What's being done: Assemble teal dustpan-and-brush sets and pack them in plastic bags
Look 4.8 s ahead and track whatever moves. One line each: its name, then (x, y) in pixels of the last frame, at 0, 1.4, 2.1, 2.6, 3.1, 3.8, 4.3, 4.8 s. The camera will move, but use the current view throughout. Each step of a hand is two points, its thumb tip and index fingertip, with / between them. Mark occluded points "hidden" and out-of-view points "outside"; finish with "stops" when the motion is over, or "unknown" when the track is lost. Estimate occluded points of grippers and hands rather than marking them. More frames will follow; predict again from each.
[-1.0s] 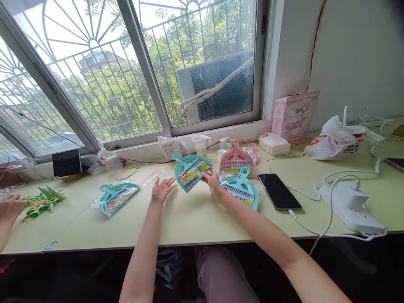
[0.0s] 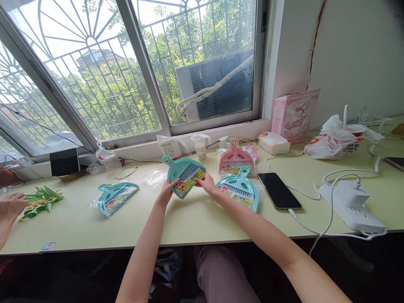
teal dustpan: (184, 175) (193, 176) (190, 173) (156, 167) (170, 177) (179, 188) stops
teal hand brush: (184, 172) (198, 174) (195, 172) (189, 178) (200, 179) (196, 176) (187, 172) (189, 173)
colorful paper label: (189, 182) (186, 201) stops
left hand: (179, 177)/(179, 174) (194, 186)/(189, 177) (187, 183)/(186, 174) (145, 178)/(149, 177) (159, 178)/(160, 180) (179, 174)/(190, 172) (180, 175)/(183, 173) (173, 172)/(179, 177)
right hand: (193, 178)/(197, 173) (194, 177)/(196, 174) (190, 176)/(196, 175) (188, 179)/(189, 173) (199, 166)/(196, 174) (195, 168)/(195, 171) (198, 169)/(194, 166) (200, 167)/(198, 170)

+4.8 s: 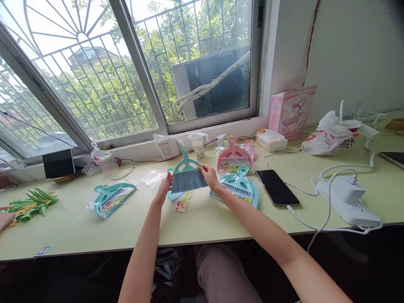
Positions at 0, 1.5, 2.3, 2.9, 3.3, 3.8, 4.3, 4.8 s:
teal dustpan: (175, 192) (182, 179) (181, 175) (186, 178) (188, 179) (187, 180) (186, 180) (183, 181)
teal hand brush: (187, 173) (181, 204) (185, 181) (184, 178) stops
left hand: (170, 172)/(177, 176) (166, 182)/(167, 182) (167, 171)/(171, 172) (179, 174)/(178, 175) (178, 173)/(177, 176) (178, 175)/(178, 178) (178, 175)/(178, 177) (177, 175)/(178, 175)
right hand: (197, 166)/(196, 169) (188, 191)/(190, 190) (193, 171)/(193, 173) (196, 170)/(195, 166) (194, 173)/(193, 169) stops

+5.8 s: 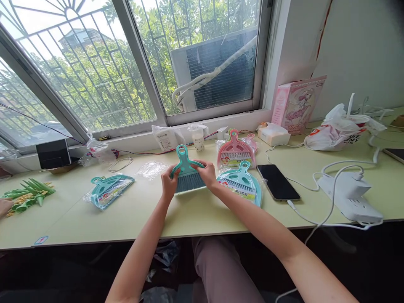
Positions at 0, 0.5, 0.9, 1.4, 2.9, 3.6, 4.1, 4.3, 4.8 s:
teal dustpan: (187, 174) (187, 173) (176, 164) (161, 166) (182, 162) (181, 162) (180, 162) (181, 164) (184, 164)
teal hand brush: (187, 172) (187, 171) (174, 164) (160, 165) (180, 158) (179, 158) (178, 159) (179, 160) (182, 161)
colorful paper label: (186, 190) (186, 190) (186, 190) (191, 199) (189, 167) (188, 172) (186, 169) (187, 172) (190, 170)
left hand: (180, 168)/(181, 166) (182, 168)/(182, 168) (170, 165)/(169, 168) (152, 169)/(153, 170) (176, 167)/(175, 162) (180, 170)/(174, 163) (178, 169)/(174, 163) (180, 171)/(177, 164) (181, 172)/(179, 165)
right hand: (191, 165)/(191, 161) (193, 163)/(193, 160) (186, 175)/(180, 171) (178, 192)/(179, 194) (195, 164)/(194, 169) (194, 164)/(196, 179) (188, 166)/(190, 165) (189, 165)/(191, 164) (191, 164)/(194, 164)

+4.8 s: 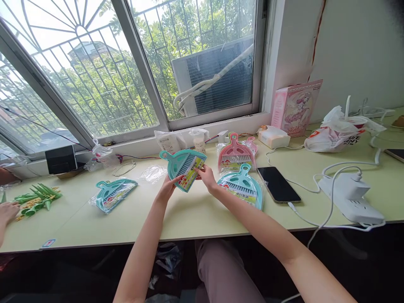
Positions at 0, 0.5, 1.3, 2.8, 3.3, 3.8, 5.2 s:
teal dustpan: (186, 167) (188, 167) (189, 169) (190, 170) (188, 175) (189, 175) (191, 164)
teal hand brush: (184, 164) (186, 165) (187, 167) (189, 168) (186, 174) (187, 173) (189, 161)
clear plastic bag: (154, 174) (154, 174) (161, 177) (158, 181) (161, 171) (173, 168) (190, 153)
left hand: (183, 175)/(180, 169) (168, 168)/(176, 169) (179, 182)/(179, 177) (171, 184)/(177, 185) (163, 182)/(166, 168) (174, 177)/(181, 167) (185, 174)/(190, 171)

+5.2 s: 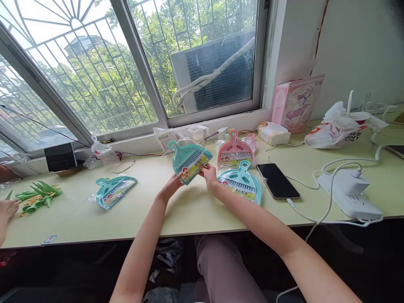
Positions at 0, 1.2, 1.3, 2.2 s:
clear plastic bag: (186, 149) (189, 159) (189, 159) (188, 156)
left hand: (183, 171)/(189, 168) (186, 180)/(186, 172) (187, 180)/(186, 172) (189, 181)/(195, 175)

